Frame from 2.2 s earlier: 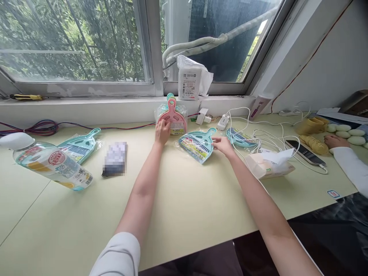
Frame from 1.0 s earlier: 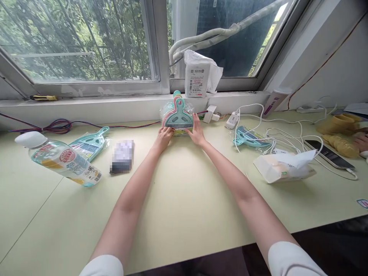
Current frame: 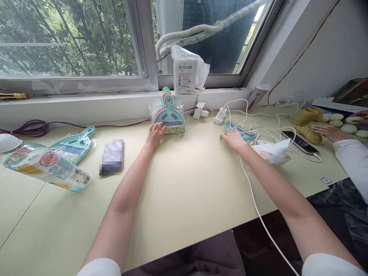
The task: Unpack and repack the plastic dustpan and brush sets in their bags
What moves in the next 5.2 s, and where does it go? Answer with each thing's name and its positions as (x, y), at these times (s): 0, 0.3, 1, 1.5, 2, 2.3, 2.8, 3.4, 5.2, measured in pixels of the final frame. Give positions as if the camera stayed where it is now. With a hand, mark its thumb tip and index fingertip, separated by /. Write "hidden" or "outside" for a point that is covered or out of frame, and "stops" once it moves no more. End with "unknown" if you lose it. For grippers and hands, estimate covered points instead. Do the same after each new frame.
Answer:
teal plastic dustpan: (243, 134) (241, 134) (182, 161) (167, 155) (177, 167) (182, 168) (195, 151) (181, 163) (170, 174)
small teal hand brush: (243, 133) (241, 133) (181, 160) (165, 153) (175, 166) (181, 168) (194, 151) (180, 163) hidden
colorful paper label card: hidden hidden (196, 168) (176, 174) (204, 193) (212, 191) (216, 171) (204, 192) (240, 190)
clear plastic bag: (243, 134) (242, 134) (184, 160) (170, 153) (178, 163) (181, 164) (115, 148) (114, 154) (114, 154)
left hand: (162, 133)/(168, 128) (164, 131)/(162, 126) (168, 155)/(169, 149) (157, 155)/(148, 144) (165, 176)/(167, 164) (167, 179)/(168, 168) (113, 159)/(102, 153) (145, 159)/(147, 153) (151, 163)/(155, 162)
right hand: (229, 141)/(221, 138) (227, 138)/(220, 139) (150, 139)/(155, 134) (185, 152)/(181, 148) (187, 156)/(189, 150) (187, 158)/(189, 149) (201, 147)/(204, 142) (192, 155)/(192, 149) unknown

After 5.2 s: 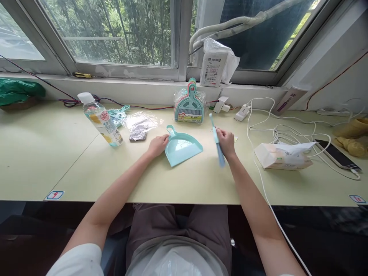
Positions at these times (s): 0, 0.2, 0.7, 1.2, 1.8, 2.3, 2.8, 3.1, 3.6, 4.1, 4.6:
teal plastic dustpan: (182, 147) (176, 144) (184, 145) (198, 161) (197, 159) (196, 149) (180, 135) (177, 134) (180, 135) (186, 137) (186, 138)
small teal hand brush: hidden (212, 150) (216, 152) (198, 157) (196, 157) (195, 148) (179, 134) (176, 133) (178, 134) (184, 135) (184, 136)
colorful paper label card: (233, 138) (233, 138) (233, 138) (233, 138) (233, 138) (233, 138) (225, 135) (220, 139) (218, 138) (193, 141) (190, 142)
left hand: (168, 139)/(171, 140) (162, 136)/(163, 138) (170, 140)/(166, 148) (180, 155)/(184, 153) (178, 153)/(184, 152) (190, 152)/(191, 139) (176, 145)/(177, 135) (171, 143)/(172, 135) (172, 144)/(174, 137) (178, 146)/(180, 136) (184, 151)/(182, 138)

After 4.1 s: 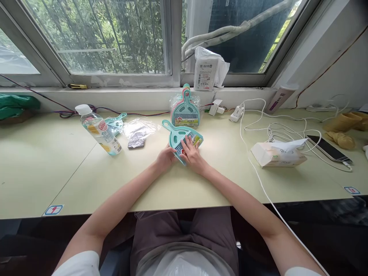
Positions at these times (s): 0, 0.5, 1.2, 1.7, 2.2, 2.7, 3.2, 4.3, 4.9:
colorful paper label card: (191, 146) (190, 148) (192, 142) (196, 140) (195, 142) (193, 143) (193, 144) (191, 142) (192, 140)
clear plastic bag: (140, 129) (140, 129) (140, 129) (144, 132) (150, 137) (152, 138) (156, 126) (170, 116) (170, 124)
left hand: (177, 151)/(179, 140) (183, 155)/(181, 142) (171, 139)/(177, 139) (151, 142)/(156, 141) (147, 140)/(153, 144) (153, 141)/(156, 140) (154, 136)/(156, 133) (166, 143)/(176, 136) (174, 148)/(184, 140)
right hand: (182, 151)/(182, 138) (181, 154)/(188, 134) (191, 144)/(192, 141) (193, 144)/(195, 140) (194, 144)/(195, 140) (193, 145)/(195, 141) (192, 146)/(194, 141) (190, 146)/(192, 140) (190, 145)/(191, 141)

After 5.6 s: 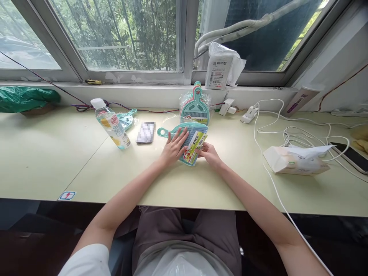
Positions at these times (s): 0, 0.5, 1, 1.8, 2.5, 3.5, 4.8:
teal plastic dustpan: (187, 142) (195, 134) (197, 130) (187, 140) (189, 140) (185, 143) (190, 139)
small teal hand brush: (187, 140) (194, 132) (195, 129) (185, 137) (187, 138) (183, 140) (188, 135)
colorful paper label card: (195, 147) (203, 139) (207, 135) (194, 146) (195, 146) (194, 147) (197, 141)
clear plastic bag: (178, 132) (190, 119) (193, 117) (180, 139) (180, 139) (178, 141) (183, 139)
left hand: (187, 146)/(190, 132) (173, 135)/(158, 124) (188, 143)/(196, 143) (185, 147)/(189, 145) (186, 150)/(188, 150) (192, 157)/(192, 154) (198, 156)/(194, 136)
right hand: (194, 149)/(194, 144) (200, 143)/(200, 139) (201, 142)/(203, 139) (192, 150)/(192, 145) (193, 148)/(193, 144) (192, 150)/(191, 144) (194, 148)/(195, 142)

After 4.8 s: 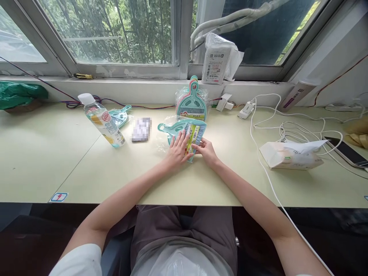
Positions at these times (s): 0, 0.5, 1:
teal plastic dustpan: (187, 136) (188, 133) (173, 147)
small teal hand brush: (185, 133) (186, 131) (170, 145)
colorful paper label card: (194, 138) (195, 138) (183, 151)
clear plastic bag: (179, 136) (184, 128) (174, 145)
left hand: (194, 153)/(190, 133) (149, 131)/(145, 125) (168, 135)/(182, 138)
right hand: (191, 145)/(191, 140) (195, 141)/(195, 137) (187, 155)/(183, 147)

